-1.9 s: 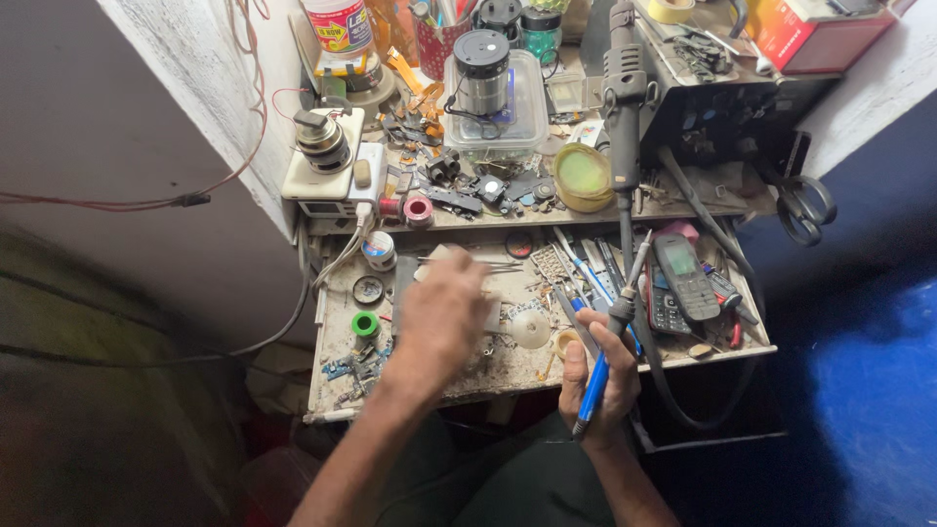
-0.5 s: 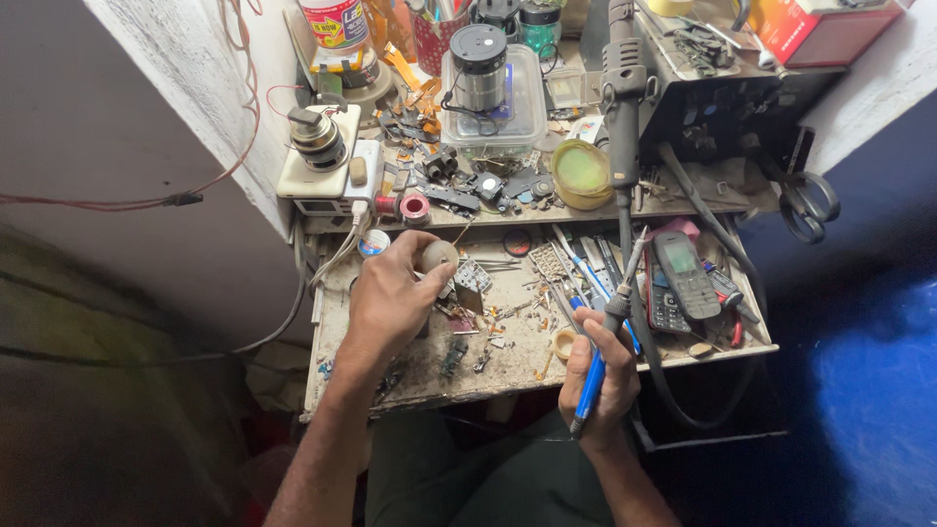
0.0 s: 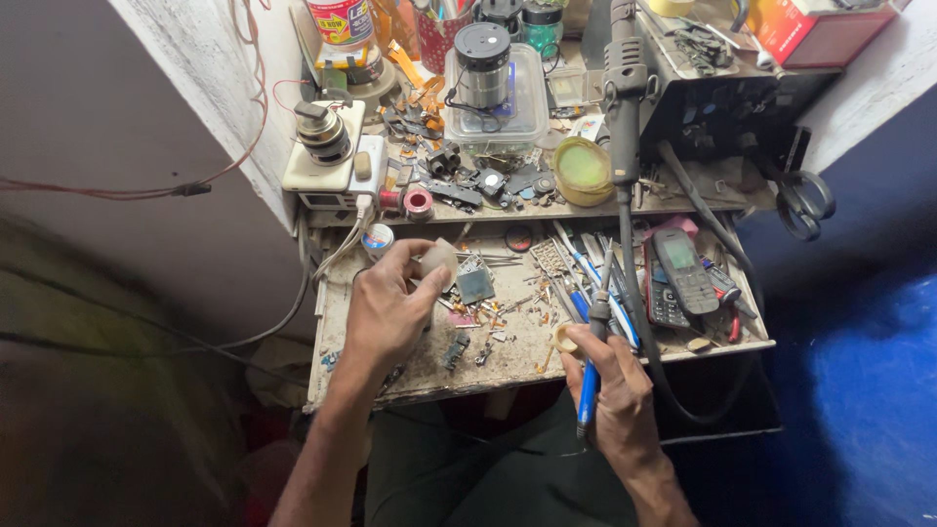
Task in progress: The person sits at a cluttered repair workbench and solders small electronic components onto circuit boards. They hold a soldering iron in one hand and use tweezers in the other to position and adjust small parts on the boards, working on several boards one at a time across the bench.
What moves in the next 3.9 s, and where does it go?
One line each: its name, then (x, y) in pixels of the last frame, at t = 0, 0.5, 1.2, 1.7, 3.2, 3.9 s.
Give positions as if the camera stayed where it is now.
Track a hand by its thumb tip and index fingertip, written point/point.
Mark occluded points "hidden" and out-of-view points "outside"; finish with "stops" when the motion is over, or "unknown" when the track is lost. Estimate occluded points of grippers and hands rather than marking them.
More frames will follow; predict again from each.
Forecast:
blue-handled soldering iron: (596, 340) (568, 386) (549, 470) outside (698, 478) (713, 463)
round white plastic spool: (438, 263) (418, 299) (393, 344) (432, 327) stops
small tan cap: (567, 338) (545, 378) (497, 467) (497, 467) hidden hidden
square metal plate: (463, 285) (435, 289) stops
left hand: (444, 269)/(432, 247) (405, 345)/(393, 318) (410, 487)/(401, 464) outside (604, 374)/(598, 363) (632, 340)/(606, 319)
right hand: (563, 356)/(575, 324) (532, 406)/(536, 377) (532, 496)/(527, 468) outside (667, 483)/(681, 462) (672, 463)/(697, 448)

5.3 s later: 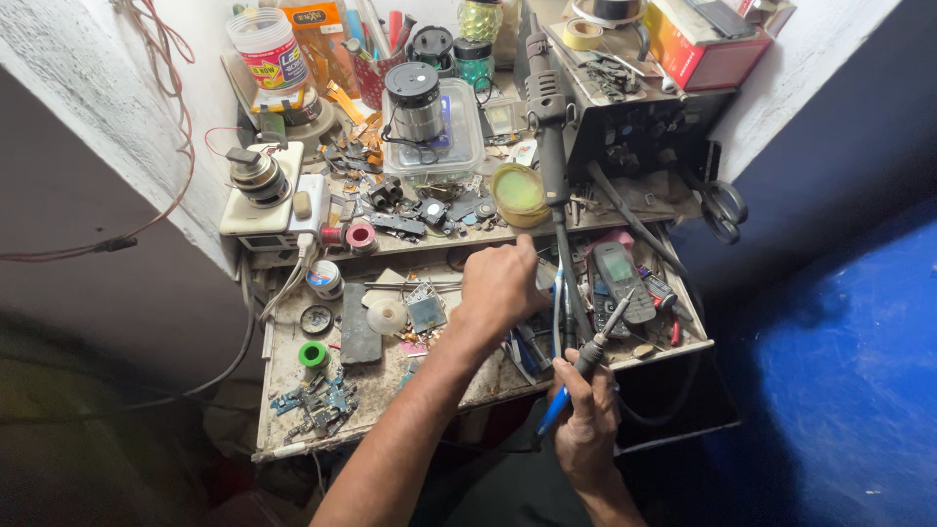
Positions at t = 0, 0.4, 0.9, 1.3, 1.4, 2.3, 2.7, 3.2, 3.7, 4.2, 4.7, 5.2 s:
blue-handled soldering iron: (583, 365) (581, 363) (578, 369) (574, 371) (574, 371) (550, 379) (609, 363) (692, 363) (539, 413) (522, 426) (519, 420) (544, 385)
cream paper strip: hidden hidden (535, 315) (535, 317) (531, 312) (498, 356) (545, 363) (621, 333) (492, 410) (480, 423) (458, 391) (423, 317)
left hand: (543, 293)/(518, 258) (518, 312)/(486, 278) (528, 337)/(509, 297) (539, 334)/(511, 299) (539, 327)/(509, 302) (492, 336)/(481, 365) (517, 359)/(496, 383) (519, 340)/(507, 363) (487, 376)/(494, 384) (466, 426)/(467, 429) (441, 383)/(431, 382) (416, 311)/(401, 306)
right hand: (557, 377)/(563, 359) (554, 374)/(560, 358) (551, 380)/(556, 363) (552, 383)/(554, 366) (551, 382)/(553, 365) (524, 383)/(532, 382) (570, 365)/(597, 351) (648, 348)/(684, 341) (511, 416)/(524, 413) (496, 434)/(506, 430) (492, 432)/(502, 422) (514, 384)/(525, 380)

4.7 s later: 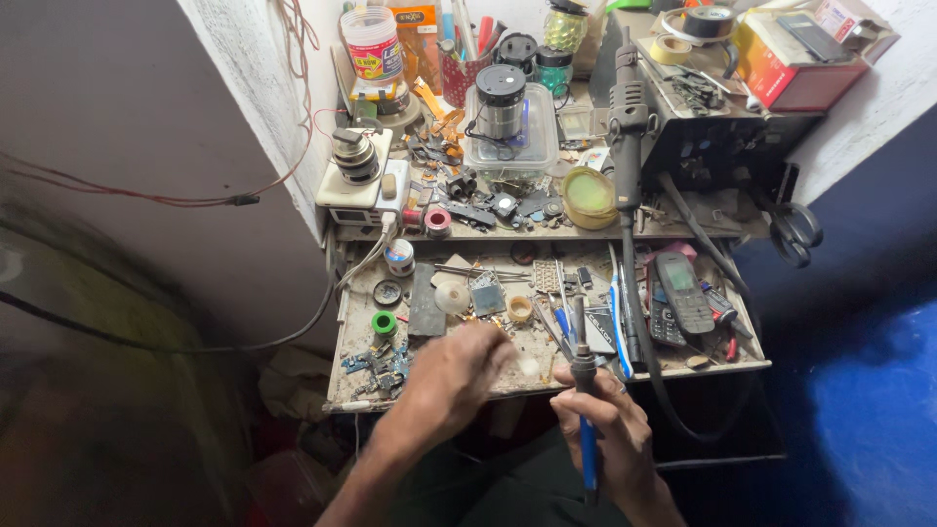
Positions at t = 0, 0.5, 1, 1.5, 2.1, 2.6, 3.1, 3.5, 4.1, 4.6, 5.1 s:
blue-handled soldering iron: (586, 395) (606, 370) (617, 365) (620, 360) (670, 355) (704, 315) (697, 314) (698, 310) (826, 337) (858, 371) (868, 391)
round white plastic spool: (451, 296) hidden hidden hidden hidden (481, 328) stops
metal tweezers: (482, 274) (482, 274) (482, 274) (511, 264) (504, 252) (489, 283) (520, 289) (518, 290) (521, 309) stops
red and black keypad phone: (662, 319) (662, 319) (662, 319) (662, 319) (662, 319) (662, 319) (672, 293) (670, 284) (753, 298) (783, 323) (795, 337)
cream paper strip: (527, 363) (491, 296) (487, 293) (495, 290) stops
blue utility knife: (616, 325) (616, 325) (616, 325) (616, 325) (616, 325) (616, 325) (616, 325) (616, 325) (632, 280) hidden hidden
left hand: (513, 353)/(501, 353) (486, 290)/(472, 284) (488, 294)/(474, 271) (460, 266)/(461, 265) (463, 275)/(451, 281) (457, 296)/(462, 275) (524, 326)/(513, 308) (542, 340)/(524, 317) (650, 334)/(653, 316) (647, 318)/(633, 319) (658, 316)/(641, 305)
right hand: (557, 404)/(571, 393) (574, 367)/(589, 362) (581, 367)/(601, 358) (588, 360)/(607, 351) (649, 349)/(662, 336) (661, 333)/(688, 300) (670, 333)/(685, 308) (676, 319)/(689, 304) (778, 331)/(812, 328) (812, 360)/(846, 360) (818, 377)/(850, 380)

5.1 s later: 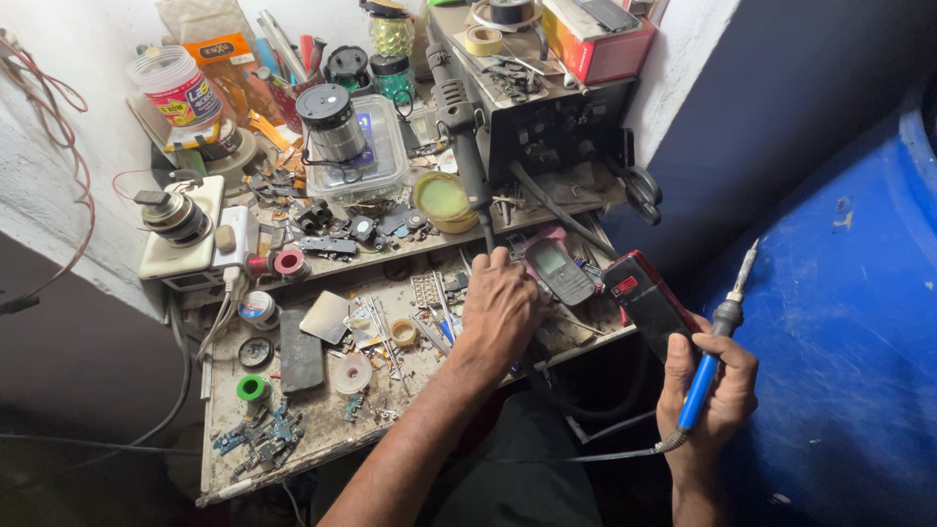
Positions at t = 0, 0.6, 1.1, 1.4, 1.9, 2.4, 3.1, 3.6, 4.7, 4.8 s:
blue-handled soldering iron: (716, 343) (708, 342) (703, 339) (691, 338) (681, 343) (690, 344) (700, 352) (704, 350) stops
red and black keypad phone: (649, 303) (642, 304) (637, 306) (627, 308) (620, 311) (624, 311) (637, 317) stops
left hand: (536, 307)/(518, 300) (524, 283)/(519, 282) (497, 277)/(490, 252) (454, 289)/(447, 293) (465, 302)/(455, 305) (530, 302)/(530, 304) (521, 306)/(517, 311) (536, 302)/(534, 304) (549, 317)/(557, 303) (553, 317)/(559, 303)
right hand: (674, 339)/(699, 336) (667, 340)/(694, 334) (662, 341)/(685, 333) (649, 344)/(671, 340) (640, 346)/(659, 339) (647, 349)/(668, 343) (657, 353)/(678, 348) (663, 352)/(685, 348) stops

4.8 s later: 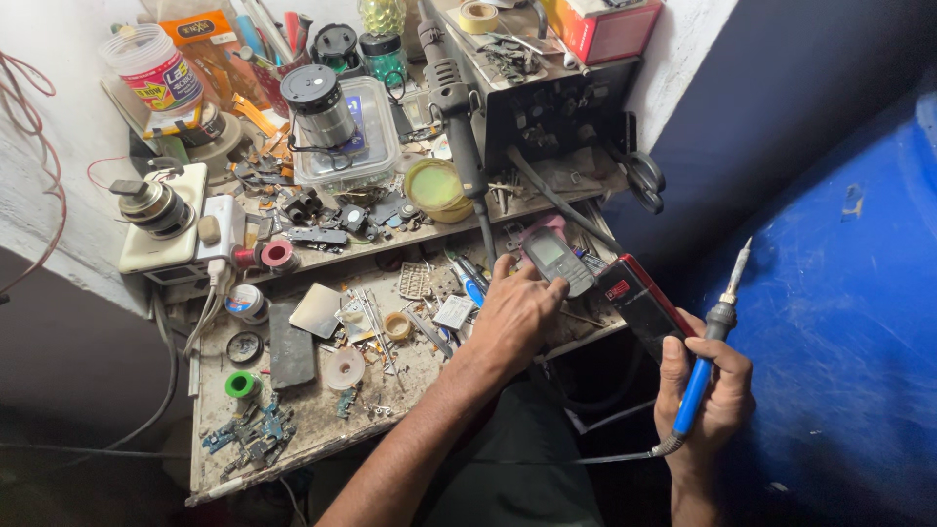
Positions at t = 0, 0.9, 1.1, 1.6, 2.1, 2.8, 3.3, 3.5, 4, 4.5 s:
blue-handled soldering iron: (710, 343) (705, 344) (704, 345) (701, 342) (658, 338) (667, 342) (626, 347) (603, 355) (553, 327) (593, 287)
red and black keypad phone: (641, 305) (637, 309) (637, 309) (633, 306) (599, 310) (603, 322) (581, 312) (568, 315) (563, 266) (542, 303)
left hand: (550, 308)/(556, 293) (534, 303)/(550, 280) (542, 306)/(558, 274) (527, 257)/(538, 220) (205, 92)/(202, 49) (203, 81)/(207, 65) (298, 176)/(314, 147) (393, 370)/(408, 330) (464, 427)/(469, 400) (465, 445)/(470, 423)
right hand: (669, 344)/(692, 339) (662, 345)/(683, 342) (662, 344)/(685, 342) (658, 340)/(682, 338) (618, 344)/(641, 343) (628, 353)/(653, 347) (596, 350)/(606, 346) (584, 365)/(580, 355) (552, 336)/(538, 329) (566, 303)/(579, 279)

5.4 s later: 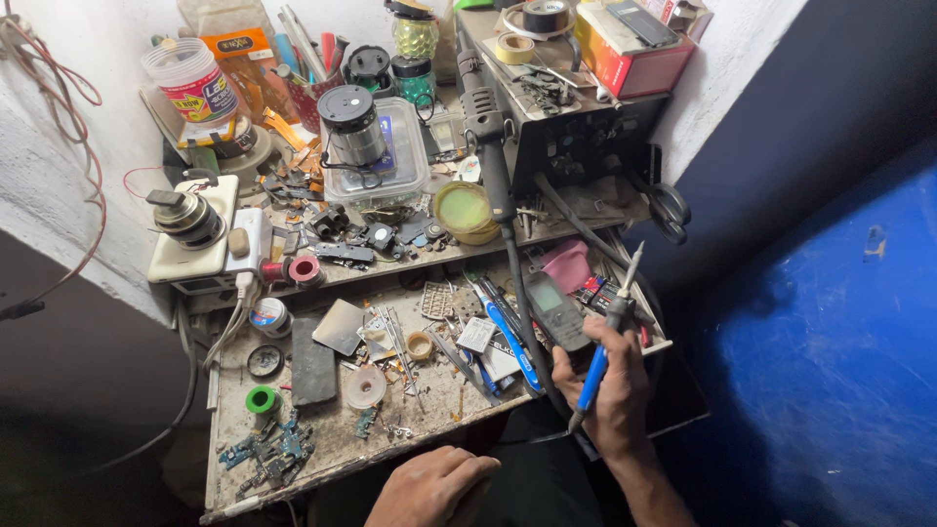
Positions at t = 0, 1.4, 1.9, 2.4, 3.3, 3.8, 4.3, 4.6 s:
blue-handled soldering iron: (608, 332) (662, 320) (674, 336) (687, 334) (707, 333) (687, 342) stops
pink cloth: (567, 265) (618, 300) (615, 311) (620, 315) stops
left hand: (484, 487)/(490, 467) (620, 274)/(621, 272) (560, 268)/(560, 264) (564, 248)/(554, 250) (400, 222)/(391, 220) (386, 220)/(376, 221) stops
right hand: (556, 350)/(591, 323) (644, 324)/(652, 316) (627, 343)/(659, 328) (644, 333)/(671, 326) (664, 327)/(687, 324) (649, 340)/(667, 334) stops

